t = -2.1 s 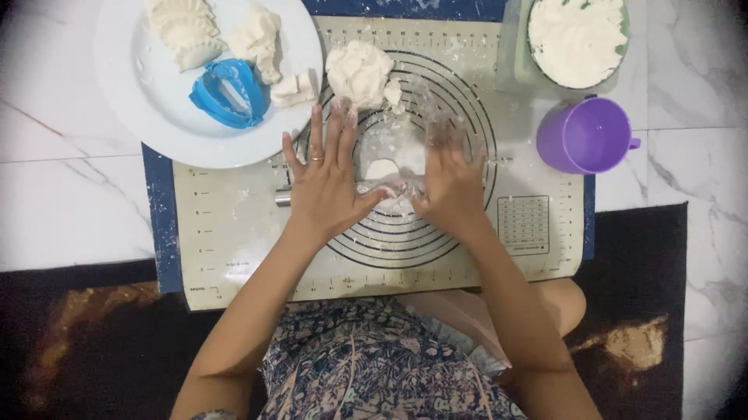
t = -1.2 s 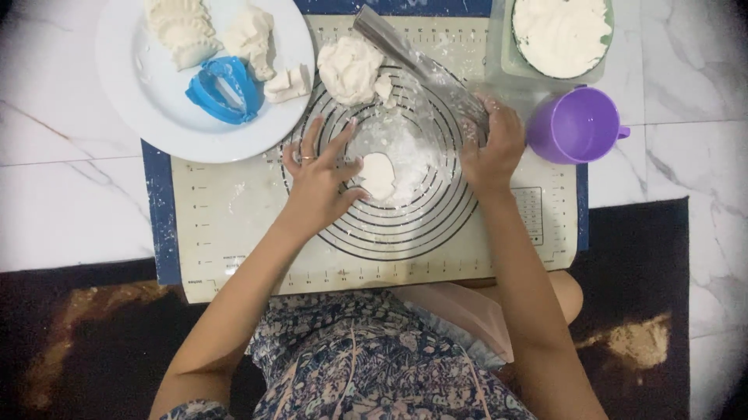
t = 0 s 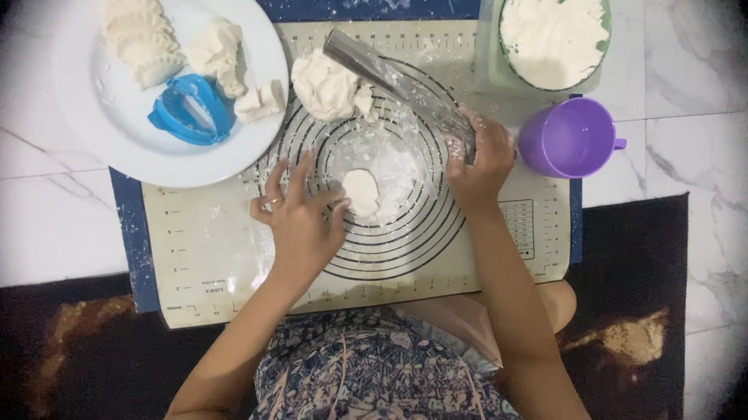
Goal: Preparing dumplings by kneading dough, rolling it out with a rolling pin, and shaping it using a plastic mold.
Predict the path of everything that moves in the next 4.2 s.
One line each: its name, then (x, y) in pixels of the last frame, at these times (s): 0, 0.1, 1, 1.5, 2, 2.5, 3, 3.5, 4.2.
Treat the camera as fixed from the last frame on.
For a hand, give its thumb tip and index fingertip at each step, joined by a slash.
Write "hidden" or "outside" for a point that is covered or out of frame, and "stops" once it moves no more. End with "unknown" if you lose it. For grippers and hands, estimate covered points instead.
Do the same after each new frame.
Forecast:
metal rolling pin: (409, 93) (409, 89) (410, 91) (410, 109) (359, 211) (361, 206) (360, 200) (360, 185) (361, 175)
left hand: (349, 204)/(341, 193) (368, 217)/(349, 177) (377, 213)/(371, 180) (377, 213)/(368, 194) (358, 177)/(305, 125) (356, 170)/(299, 113) (356, 162)/(295, 107) (361, 130)/(298, 66) (361, 111)/(279, 48)
right hand: (453, 134)/(463, 112) (453, 133)/(464, 111) (450, 135)/(464, 115) (446, 147)/(453, 122) (385, 222)/(390, 194) (396, 189)/(420, 138) (402, 191)/(421, 128) (386, 140)/(420, 88) (396, 137)/(429, 73)

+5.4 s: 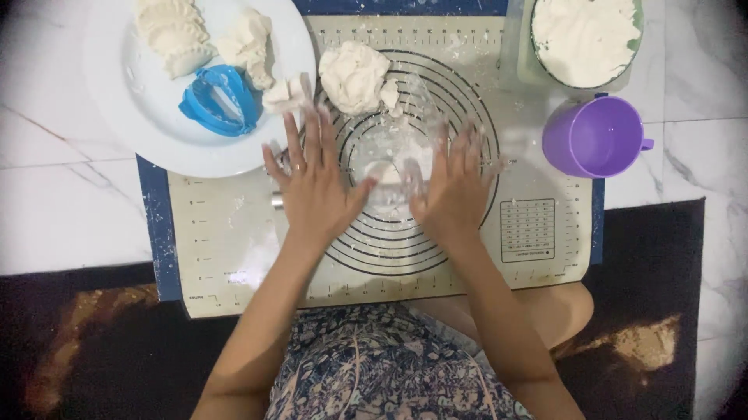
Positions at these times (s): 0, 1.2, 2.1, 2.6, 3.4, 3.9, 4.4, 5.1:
metal rolling pin: (380, 196) (383, 192) (386, 173) (382, 189) (384, 177) (385, 197) (415, 183) (497, 131)
left hand: (375, 167)/(318, 110) (369, 172)/(325, 106) (384, 146)/(333, 85) (387, 174)/(335, 115) (389, 147)/(338, 87) (391, 185)/(340, 121) (342, 207)/(316, 143) (414, 206)/(399, 172)
right hand: (419, 182)/(447, 118) (414, 155)/(448, 103) (412, 131)/(449, 77) (411, 163)/(442, 118) (414, 149)/(443, 85) (413, 193)/(442, 127) (457, 200)/(456, 185) (501, 171)/(529, 160)

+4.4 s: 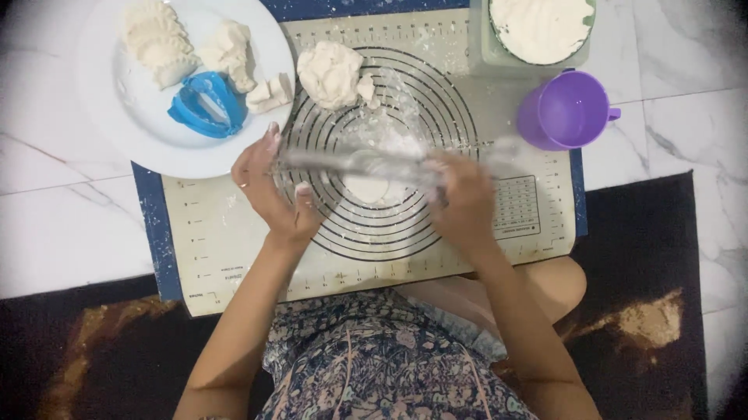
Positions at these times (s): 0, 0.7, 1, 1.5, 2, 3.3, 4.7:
metal rolling pin: (392, 166) (464, 112) (462, 118) stops
small flat dough disc: (367, 181) (375, 178) (375, 175) (370, 175) (373, 177) (351, 154) (396, 171)
blue plastic dumpling mold: (207, 105) (207, 105) (207, 105) (207, 105) (207, 105) (207, 105) (193, 114)
left hand: (318, 185)/(289, 128) (393, 188)/(376, 158) (395, 185)/(382, 156) (393, 193)/(373, 146) (386, 200)/(350, 129) (352, 163)/(347, 164) (237, 122)/(161, 110)
right hand: (432, 179)/(430, 164) (473, 149)/(497, 135) (435, 153)/(448, 129) (446, 152)/(444, 144) (439, 173)/(441, 169) (437, 172)/(438, 158) (409, 165)/(402, 155)

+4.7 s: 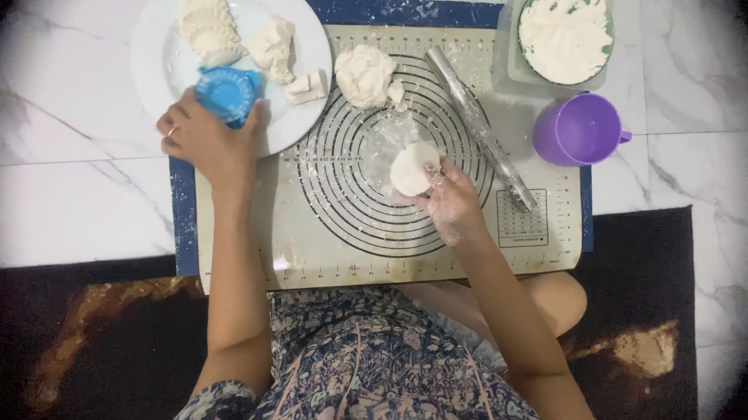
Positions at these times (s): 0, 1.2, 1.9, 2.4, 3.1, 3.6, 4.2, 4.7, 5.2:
small flat dough disc: (415, 169) (400, 177) (395, 167) (389, 167) stops
blue plastic dumpling mold: (227, 94) (383, 160) stops
left hand: (266, 107)/(197, 87) (393, 162)/(387, 161) (391, 169)/(381, 164) (389, 175)/(375, 168) (370, 165)/(364, 160) (381, 179)/(377, 145) (376, 161)/(363, 143) (372, 161)/(372, 142) (376, 198)/(372, 154)
right hand: (429, 164)/(421, 155) (408, 163)/(407, 163) (405, 163)/(408, 155) (395, 175)/(403, 160) (393, 164)/(399, 145) (407, 162)/(408, 149) (400, 153)/(409, 141) (400, 154)/(405, 149) (383, 184)/(381, 167)

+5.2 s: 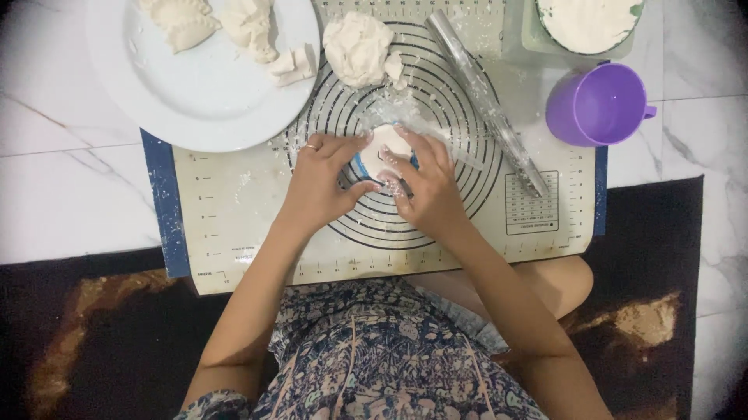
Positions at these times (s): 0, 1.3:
right hand: (383, 175)/(381, 156) (398, 159)/(405, 133)

